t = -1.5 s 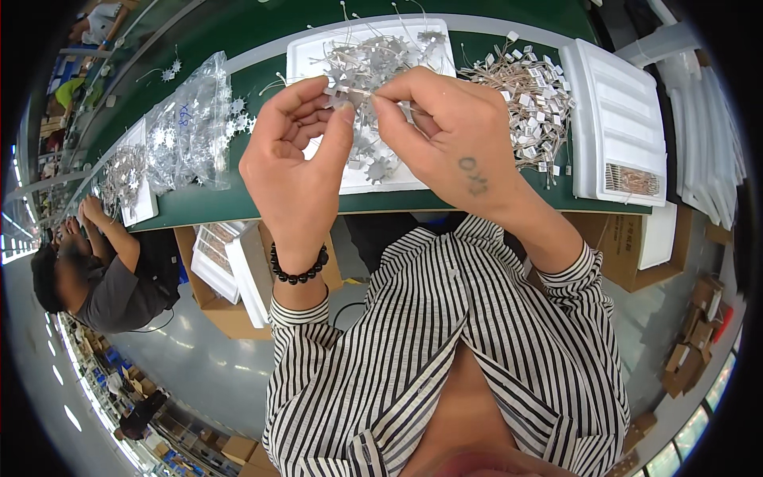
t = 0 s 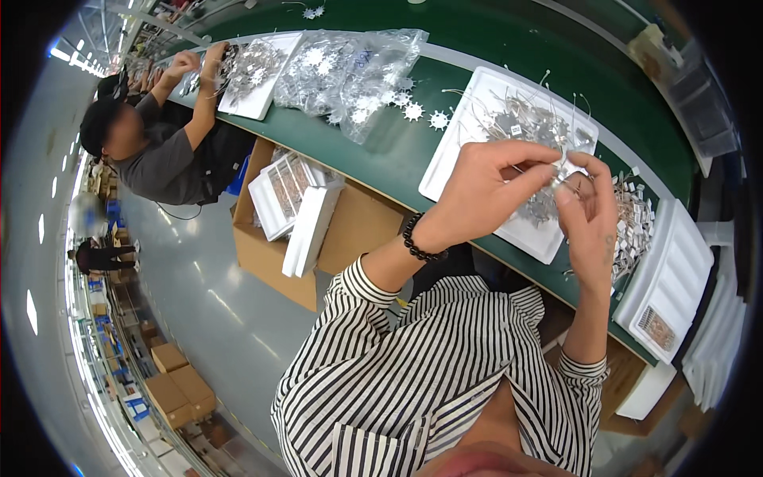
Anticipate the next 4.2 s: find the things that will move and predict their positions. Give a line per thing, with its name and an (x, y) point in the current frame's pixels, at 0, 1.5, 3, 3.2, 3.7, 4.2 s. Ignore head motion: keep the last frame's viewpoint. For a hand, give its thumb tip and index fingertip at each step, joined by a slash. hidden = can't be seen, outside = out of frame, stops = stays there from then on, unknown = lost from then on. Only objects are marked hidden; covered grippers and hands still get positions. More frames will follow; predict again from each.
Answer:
silver star-shaped plate: (563, 167) (443, 37) (443, 37) (443, 37) hidden hidden
wire lead with white socket: (564, 171) (443, 42) (443, 42) (443, 42) hidden hidden
silver star-shaped plate: hidden hidden (415, 100) (457, 108) (526, 153) (555, 179)
wire lead with white socket: hidden hidden hidden hidden (540, 158) (561, 174)
left hand: (545, 179)/(553, 161) (414, 116)/(408, 103) (406, 112)/(401, 107) (443, 118)/(441, 105) (505, 167)/(506, 139) (531, 181)/(538, 164)
right hand: (557, 194)/(557, 167) (610, 181)/(607, 168) (688, 201)/(686, 175) (586, 177)/(587, 142) (531, 173)/(531, 166) (560, 181)/(551, 152)

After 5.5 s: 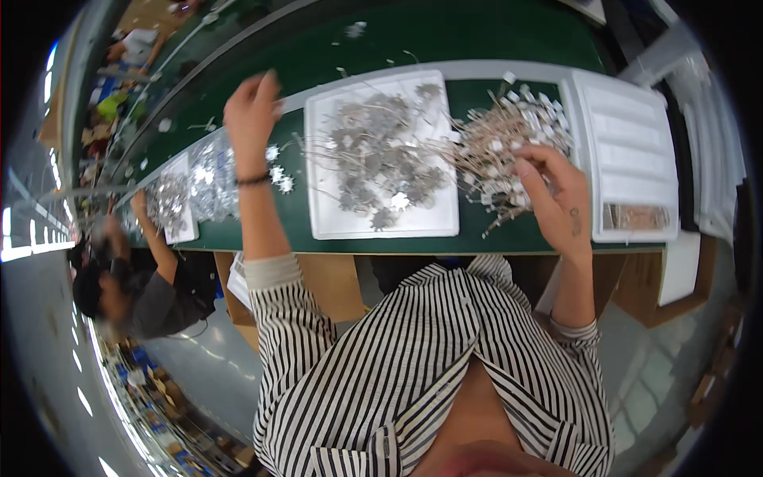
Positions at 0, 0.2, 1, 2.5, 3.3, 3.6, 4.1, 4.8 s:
silver star-shaped plate: hidden hidden hidden (312, 210) (347, 66) (291, 21) (256, 81) (256, 81)
wire lead with white socket: hidden hidden hidden (323, 203) (355, 61) (288, 18) (258, 79) (258, 79)
left hand: (272, 80)/(271, 83) (276, 173)/(261, 166) (288, 153)/(273, 145) (334, 213)/(320, 185) (313, 22)/(313, 12) (268, 35)/(255, 38) (286, 185)/(270, 176) (289, 179)/(278, 173)
right hand: (522, 172)/(516, 158) (533, 154)/(527, 145) (466, 95)/(464, 94) (340, 204)/(339, 204) (453, 112)/(457, 80) (527, 125)/(524, 105) (472, 137)/(468, 126) (500, 87)/(495, 93)

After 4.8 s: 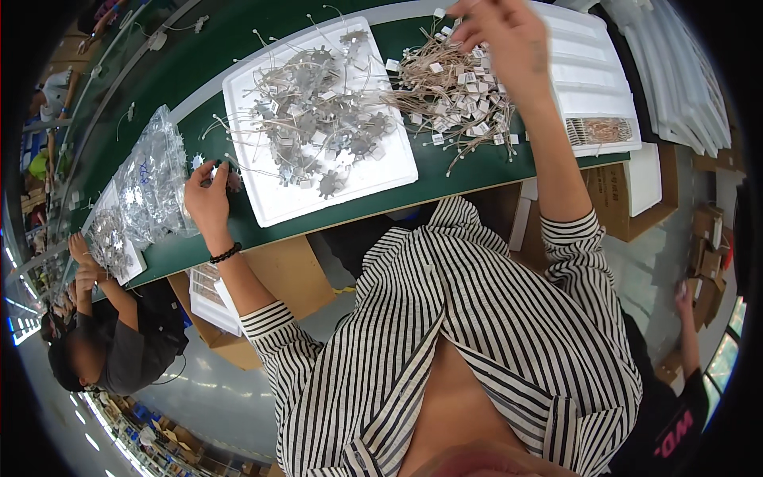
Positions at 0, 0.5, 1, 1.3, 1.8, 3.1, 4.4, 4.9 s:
silver star-shaped plate: (222, 174) (265, 160) (285, 150) (298, 143) (323, 132) (305, 139) (379, 65) hidden
wire lead with white socket: (441, 13) (374, 16) (371, 45) (369, 64) (366, 97) (296, 130) (359, 62) hidden
left hand: (225, 165)/(213, 164) (257, 158)/(247, 139) (323, 120)/(326, 110) (328, 153)/(333, 141) (303, 148)/(297, 122) (307, 159)/(289, 134) (295, 56)/(299, 58) (173, 33)/(171, 41)
right hand: (444, 18)/(439, 25) (367, 39)/(369, 31) (384, 88)/(378, 68) (347, 142)/(339, 122) (389, 115)/(383, 104) (363, 147)/(357, 144) (378, 73)/(366, 56) (414, 79)/(398, 59)

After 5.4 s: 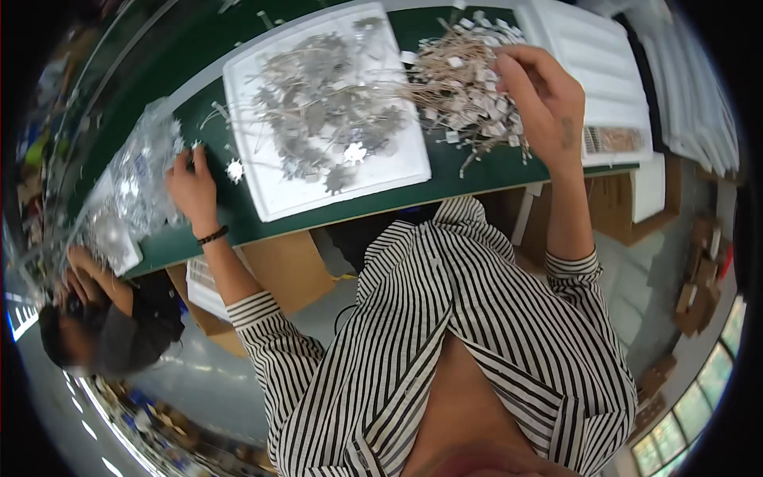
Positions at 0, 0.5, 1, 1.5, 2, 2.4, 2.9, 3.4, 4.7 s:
silver star-shaped plate: (195, 149) (189, 158) (295, 90) (331, 91) (343, 94) (372, 86) (396, 105) (458, 74) hidden
wire lead with white socket: hidden hidden outside (343, 91) (350, 92) (376, 80) (399, 102) (425, 65) hidden
left hand: (201, 148)/(189, 156) (191, 154)/(180, 146) (286, 102)/(266, 82) (344, 110)/(318, 82) (345, 117)/(331, 88) (372, 120)/(367, 83) (397, 120)/(391, 84) (318, 41)/(307, 22) (246, 168)/(231, 161)
right hand: (504, 70)/(497, 56) (429, 55)/(427, 45) (448, 2)/outside (360, 99)/(359, 93) (365, 104)/(364, 105) (382, 93)/(375, 95) (413, 84)/(393, 53) (420, 78)/(412, 43) outside

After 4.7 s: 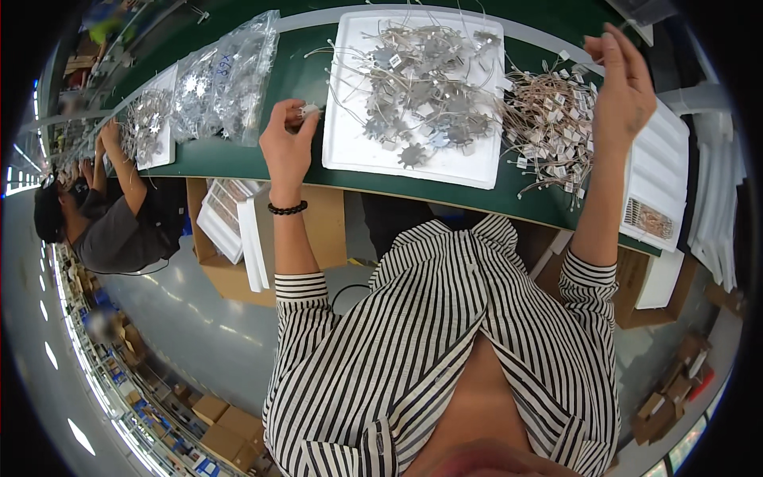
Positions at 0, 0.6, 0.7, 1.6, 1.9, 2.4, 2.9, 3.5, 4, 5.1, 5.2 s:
silver star-shaped plate: (309, 110) (382, 89) (381, 89) (433, 104) (480, 109) outside outside outside hidden hidden hidden
wire lead with white socket: (638, 30) (411, 113) (415, 119) (430, 102) (440, 57) outside outside outside hidden hidden hidden
clear plastic bag of star plates: (224, 87) (224, 87) (224, 87) (224, 87) (224, 87) (224, 87) (224, 87) (211, 90) (216, 87) (197, 84) (191, 79)
bunch of silver star plates: hidden hidden hidden hidden hidden hidden hidden (239, 106) (270, 82) (283, 93) (283, 93)
left hand: (314, 119)/(301, 107) (383, 117)/(359, 79) (386, 121)/(363, 81) (412, 138)/(415, 96) (439, 124)/(464, 101) outside (297, 79)/(293, 71) (250, 114)/(238, 103) (275, 89)/(257, 80) (243, 78)/(250, 57) (239, 80)/(243, 63)
right hand: (603, 35)/(596, 23) (426, 129)/(432, 131) (432, 133)/(438, 136) (445, 117)/(437, 104) (459, 118)/(457, 94) (548, 105)/(548, 76) (547, 137)/(539, 125) (519, 158)/(507, 150) (506, 168)/(496, 161) (544, 174)/(536, 164) (550, 162)/(543, 154)

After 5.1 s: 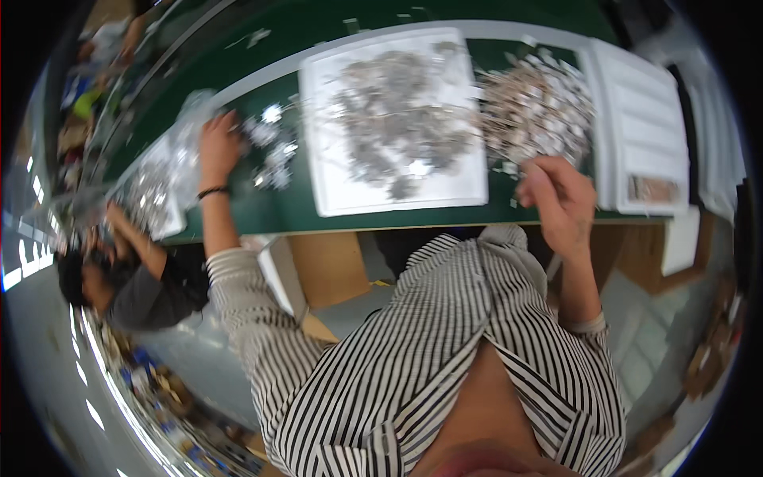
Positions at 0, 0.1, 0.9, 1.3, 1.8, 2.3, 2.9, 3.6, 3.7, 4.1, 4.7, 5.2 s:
silver star-shaped plate: hidden hidden (288, 117) (412, 87) (412, 98) (416, 94) (448, 93) (386, 104) (391, 108) (440, 117) (459, 126) (253, 27)
wire lead with white socket: hidden hidden (533, 43) (443, 99) (429, 121) (429, 107) (473, 80) (408, 115) (412, 119) (442, 103) (323, 45) (256, 26)
clear plastic bag of star plates: (191, 149) (183, 146) (209, 151) stops
left hand: (233, 134)/(234, 113) (230, 137)/(229, 120) (279, 128)/(272, 112) (411, 113)/(393, 81) (401, 117)/(389, 86) (410, 115)/(398, 85) (444, 117)/(428, 100) (394, 133)/(368, 124) (401, 137)/(374, 127) (426, 135)/(426, 103) (424, 103)/(423, 83) (217, 0)/outside
right hand: (533, 176)/(523, 168) (537, 164)/(529, 156) (526, 51)/(523, 37) (457, 116)/(452, 110) (452, 132)/(443, 123) (453, 124)/(441, 111) (488, 98)/(482, 98) (431, 124)/(431, 124) (426, 126)/(426, 126) (453, 126)/(450, 122) (473, 121)/(459, 104) (543, 98)/(524, 80)

